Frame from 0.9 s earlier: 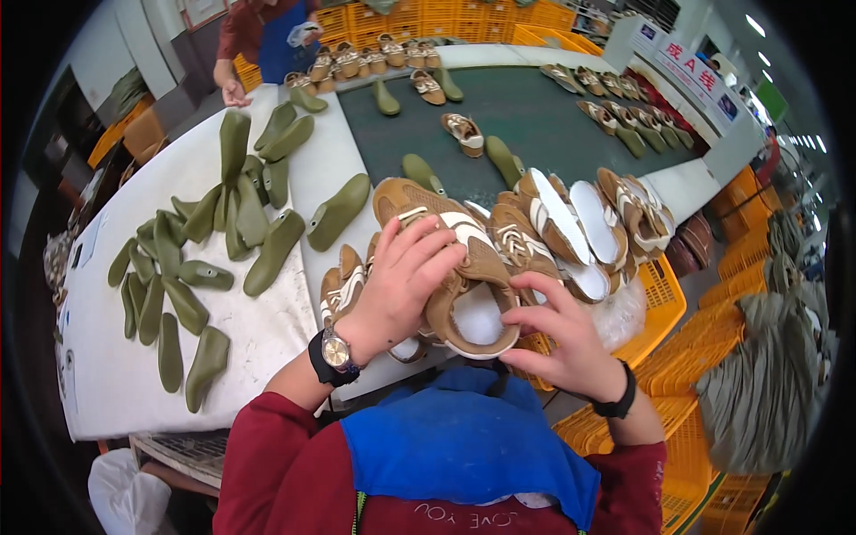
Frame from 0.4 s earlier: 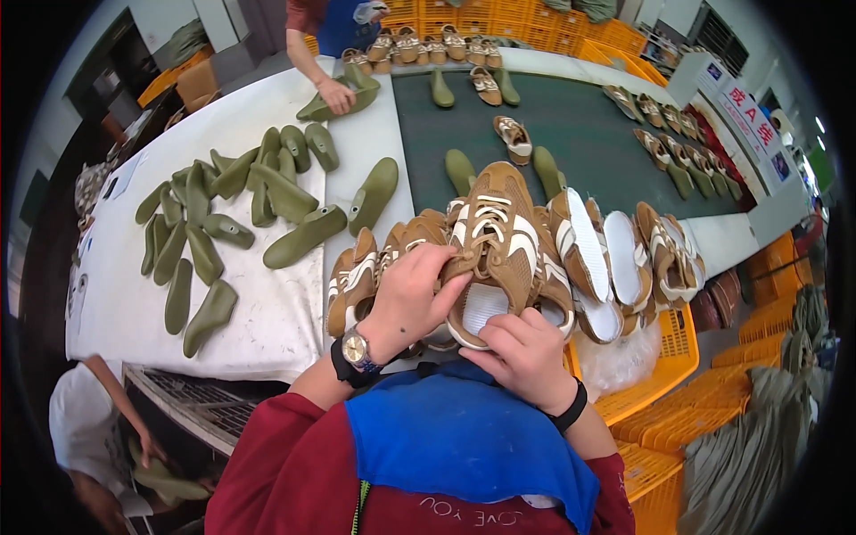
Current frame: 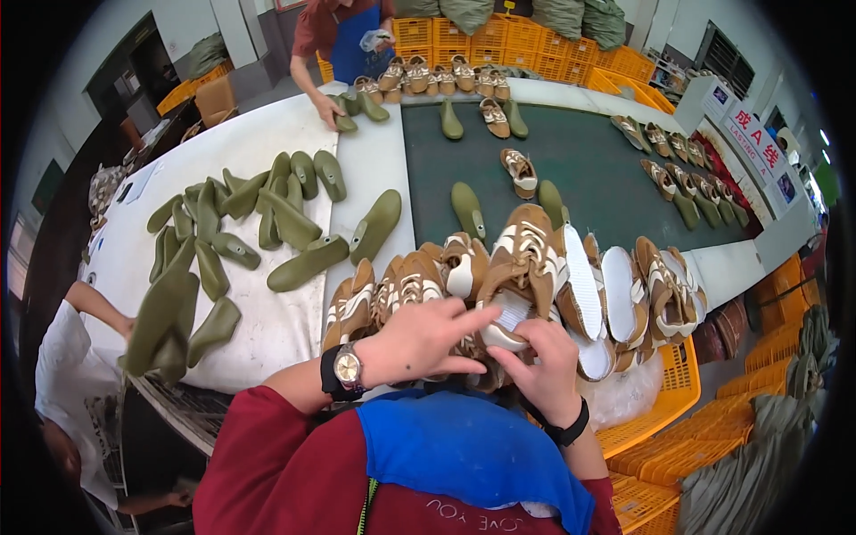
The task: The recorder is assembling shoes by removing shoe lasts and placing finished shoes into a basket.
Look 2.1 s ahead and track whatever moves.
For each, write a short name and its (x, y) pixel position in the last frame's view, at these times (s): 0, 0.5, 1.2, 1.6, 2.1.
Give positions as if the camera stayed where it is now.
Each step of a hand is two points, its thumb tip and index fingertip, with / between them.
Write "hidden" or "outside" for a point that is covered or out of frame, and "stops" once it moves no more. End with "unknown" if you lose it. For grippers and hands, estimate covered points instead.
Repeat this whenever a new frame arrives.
brown sneaker with white stripes: (520, 272) (427, 175) (434, 171) stops
green plastic shoe last: hidden (331, 198) (359, 197) (358, 192) (353, 208)
left hand: (477, 357)/(485, 306) (427, 199)/(421, 182) (328, 215)/(326, 201) (336, 210)/(325, 202) (372, 235)/(362, 218)
right hand: (493, 354)/(512, 338) (613, 376)/(621, 359) (617, 393)/(620, 384) (612, 400)/(615, 392) (597, 397)/(600, 389)

